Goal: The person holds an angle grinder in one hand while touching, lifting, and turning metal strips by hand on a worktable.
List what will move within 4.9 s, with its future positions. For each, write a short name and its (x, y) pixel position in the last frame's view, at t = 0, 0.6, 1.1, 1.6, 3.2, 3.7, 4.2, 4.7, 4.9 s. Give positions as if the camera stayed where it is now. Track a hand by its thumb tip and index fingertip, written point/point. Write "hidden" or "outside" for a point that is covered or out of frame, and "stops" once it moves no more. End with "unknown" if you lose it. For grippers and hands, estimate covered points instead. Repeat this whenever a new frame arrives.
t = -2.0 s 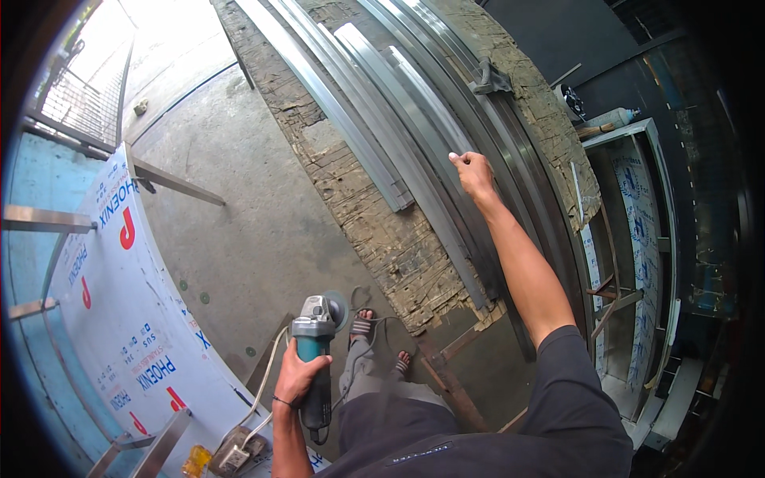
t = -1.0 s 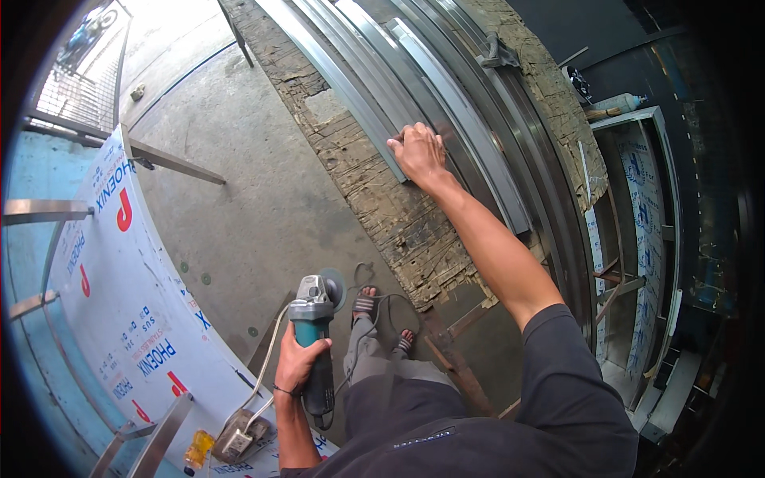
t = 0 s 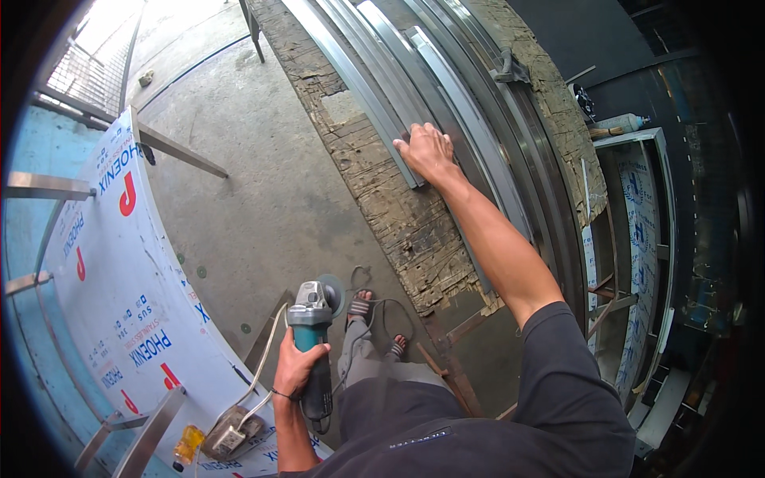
teal and black angle grinder: (311, 341) (308, 342) (308, 342) (302, 340) (310, 352) (314, 356) stops
long rectangular steel tube: (402, 117) (402, 117) (402, 117) (392, 94) (512, 210) (547, 266) (587, 307) (605, 332) (612, 342)
left hand: (326, 347)/(313, 331) (322, 348)/(309, 332) (323, 347)/(309, 332) (319, 346)/(302, 329) (325, 358)/(305, 333) (329, 363)/(312, 339) stops
right hand: (395, 144)/(411, 138) (390, 136)/(407, 133) (381, 131)/(398, 116) (380, 118)/(394, 111) (524, 259)/(481, 250) (558, 262)/(486, 268) (560, 266)/(491, 274) (548, 274)/(498, 279) (558, 272)/(504, 279)

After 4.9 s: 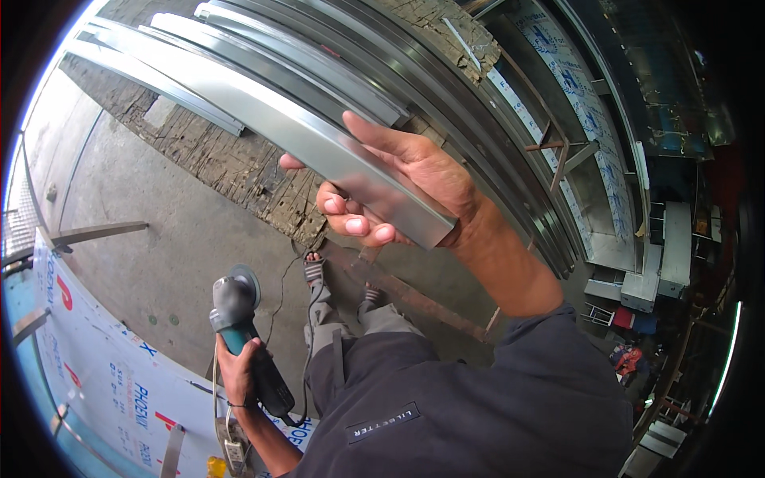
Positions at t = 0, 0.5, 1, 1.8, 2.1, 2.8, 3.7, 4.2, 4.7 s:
long rectangular steel tube: (263, 117) (256, 120) (267, 124) (277, 133) (264, 134) (240, 155) (197, 108) (205, 120) (219, 126)
left hand: (255, 340)/(238, 325) (258, 342)/(240, 326) (259, 340)/(241, 324) (260, 341)/(241, 324) (260, 341)/(241, 324) (261, 341)/(241, 325) (264, 332)/(241, 319) (265, 335)/(247, 323) (270, 336)/(247, 321)
right hand: (357, 111)/(290, 162) (331, 194)/(332, 207) (365, 202)/(329, 191) (387, 144)/(328, 192) (361, 188)/(330, 203) (327, 242)/(338, 208) (352, 235)/(339, 241) (354, 237)/(357, 255) (378, 249)/(379, 272)

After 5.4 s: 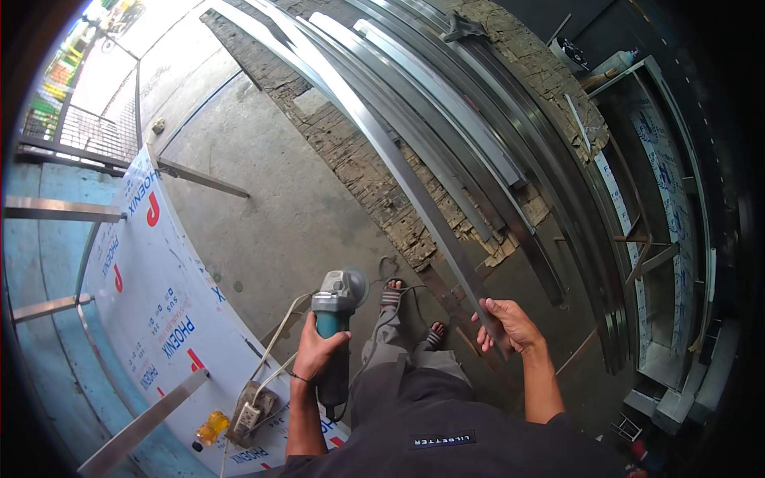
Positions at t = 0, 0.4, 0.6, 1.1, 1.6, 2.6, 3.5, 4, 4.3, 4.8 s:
teal and black angle grinder: (332, 327) (335, 328) (335, 329) (331, 329) (313, 327) (326, 319) (313, 341) (330, 365) (346, 369) (359, 376)
long rectangular steel tube: (382, 143) (384, 144) (384, 143) (385, 142) (379, 147) (409, 163) stops
left hand: (347, 334)/(330, 315) (350, 336)/(334, 315) (349, 336)/(333, 316) (346, 337)/(330, 317) (329, 330)/(310, 318) (339, 325)/(323, 307) (340, 350)/(314, 332) (351, 371)/(325, 351) (374, 384)/(345, 359) (389, 394)/(356, 371)
right hand: (490, 297)/(476, 319) (490, 298)/(477, 318) (490, 298)/(477, 315) (482, 294)/(481, 309) (472, 290)/(487, 304) (355, 383)/(373, 333) (328, 420)/(329, 376) (343, 435)/(344, 397) (344, 439)/(345, 397) (357, 439)/(360, 399)

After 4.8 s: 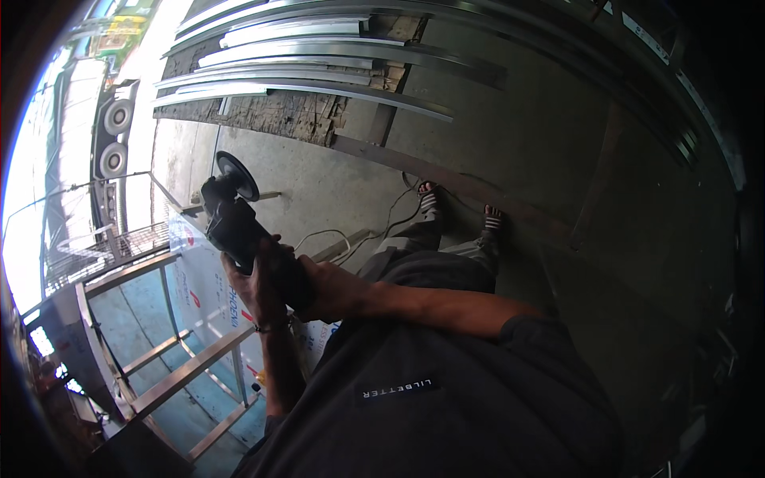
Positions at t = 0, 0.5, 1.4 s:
teal and black angle grinder: (247, 235) (251, 235) (220, 248)
left hand: (262, 239)/(245, 232) (262, 241)/(239, 236) (224, 245)/(230, 245)
right hand: (299, 311)/(298, 272) (301, 319)/(300, 276) (275, 293)/(272, 253)

